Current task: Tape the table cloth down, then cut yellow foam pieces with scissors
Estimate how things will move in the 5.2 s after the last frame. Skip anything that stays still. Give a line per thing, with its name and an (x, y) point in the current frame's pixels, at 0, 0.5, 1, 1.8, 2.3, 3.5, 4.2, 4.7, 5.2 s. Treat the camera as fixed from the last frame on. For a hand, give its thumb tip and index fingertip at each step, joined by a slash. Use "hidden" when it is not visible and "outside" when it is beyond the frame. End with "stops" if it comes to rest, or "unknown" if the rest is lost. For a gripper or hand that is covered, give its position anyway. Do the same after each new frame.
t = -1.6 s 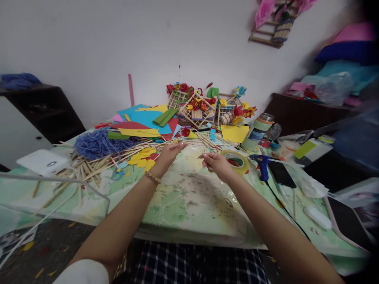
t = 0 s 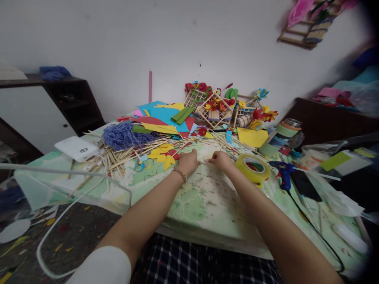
strip of clear tape: (204, 161) (207, 158) (204, 169) (212, 169) (209, 172) (214, 185) (209, 196) (211, 218) (214, 234)
left hand: (202, 161)/(197, 156) (203, 157)/(200, 154) (200, 166)/(197, 163) (200, 169)/(196, 167) (197, 172)/(192, 170) (195, 182)/(187, 181) (188, 194)/(179, 195) (189, 212)/(180, 214) (186, 220)/(176, 224)
right hand: (206, 160)/(213, 161) (211, 158)/(215, 162) (210, 168)/(216, 170) (225, 171)/(224, 168) (220, 174)/(226, 175) (231, 190)/(238, 193) (227, 202)/(238, 206) (231, 224)/(242, 229) (241, 234)/(254, 241)

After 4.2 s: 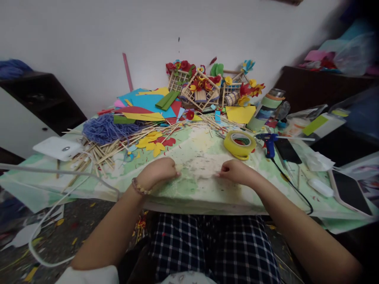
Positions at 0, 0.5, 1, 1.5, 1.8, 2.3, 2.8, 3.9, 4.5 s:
strip of clear tape: (198, 174) (202, 192) (203, 203) (178, 172) (179, 171) (190, 175) (206, 174) (223, 169) (234, 189)
left hand: (178, 175)/(170, 177) (181, 190)/(172, 193) (177, 196)/(168, 200) (159, 175)/(154, 182) (158, 174)/(152, 182) (171, 177)/(165, 184) (185, 174)/(181, 179) (202, 169)/(196, 174) (210, 183)/(204, 188)
right hand: (215, 175)/(226, 177) (220, 193)/(230, 196) (228, 199)/(239, 203) (196, 168)/(203, 169) (199, 166)/(206, 167) (208, 173)/(216, 174) (224, 173)/(231, 175) (246, 170)/(253, 176) (256, 191)/(265, 198)

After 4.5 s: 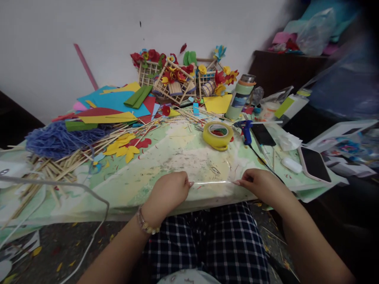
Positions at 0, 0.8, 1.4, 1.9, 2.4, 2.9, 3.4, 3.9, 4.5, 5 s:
strip of clear tape: (213, 183) (221, 181) (219, 171) (205, 154) (193, 155) (190, 142) (188, 147) (188, 136) (186, 130) (186, 138)
left hand: (189, 181)/(183, 187) (198, 179)/(192, 184) (192, 168)/(184, 175) (186, 154)/(180, 157) (177, 154)/(171, 156) (171, 137)/(165, 141) (173, 144)/(169, 145) (172, 130)/(169, 131) (168, 126)/(166, 129) (171, 133)/(170, 133)
right hand: (235, 181)/(243, 186) (245, 179)/(254, 185) (242, 167)/(251, 173) (223, 153)/(229, 156) (210, 154)/(216, 159) (210, 143)/(216, 147) (206, 147)/(208, 149) (203, 140)/(208, 142) (202, 134)/(207, 136) (201, 141)/(201, 142)

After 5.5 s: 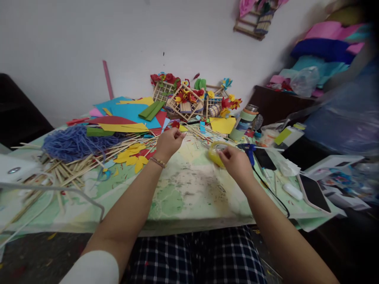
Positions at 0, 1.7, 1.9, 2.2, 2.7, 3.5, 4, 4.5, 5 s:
strip of clear tape: (203, 142) (262, 192) (259, 195) (341, 203) (274, 183) (232, 193) (213, 193) (238, 190) (260, 195)
left hand: (185, 134)/(181, 138) (187, 144)/(189, 138) (186, 144)/(187, 140) (185, 144)/(186, 143) (184, 143)/(185, 142) (187, 144)/(188, 143) (184, 144)/(187, 144) stops
right hand: (219, 152)/(224, 158) (276, 207)/(273, 202) (260, 205)/(263, 205) (339, 208)/(344, 213) (283, 185)/(287, 194) (238, 208)/(241, 210) (214, 212)/(215, 217) (240, 196)/(246, 201) (261, 202)/(269, 207)

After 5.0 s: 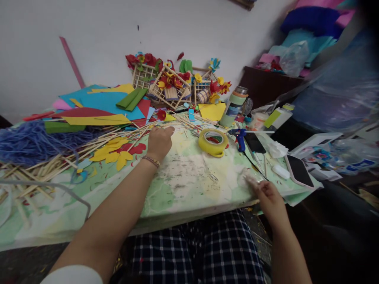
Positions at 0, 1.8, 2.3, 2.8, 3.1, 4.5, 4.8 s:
strip of clear tape: (251, 179) (181, 140) (174, 134) (173, 126) (172, 119) (150, 140) (161, 122)
left hand: (170, 133)/(173, 132) (157, 127)/(162, 125) (151, 127)/(156, 124) (145, 124)/(150, 120) (142, 125)/(147, 121) (105, 118)/(106, 114) (101, 119)/(104, 115)
right hand: (252, 186)/(260, 189) (182, 141)/(185, 140) (173, 130)/(174, 131) unknown

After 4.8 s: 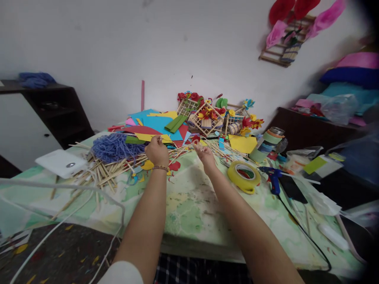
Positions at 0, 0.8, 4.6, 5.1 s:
yellowish packing tape roll: (244, 176) (244, 176) (227, 148) (216, 171)
left hand: (160, 139)/(161, 136) (158, 139)/(160, 135) (234, 132)/(235, 143) (223, 173)/(221, 169)

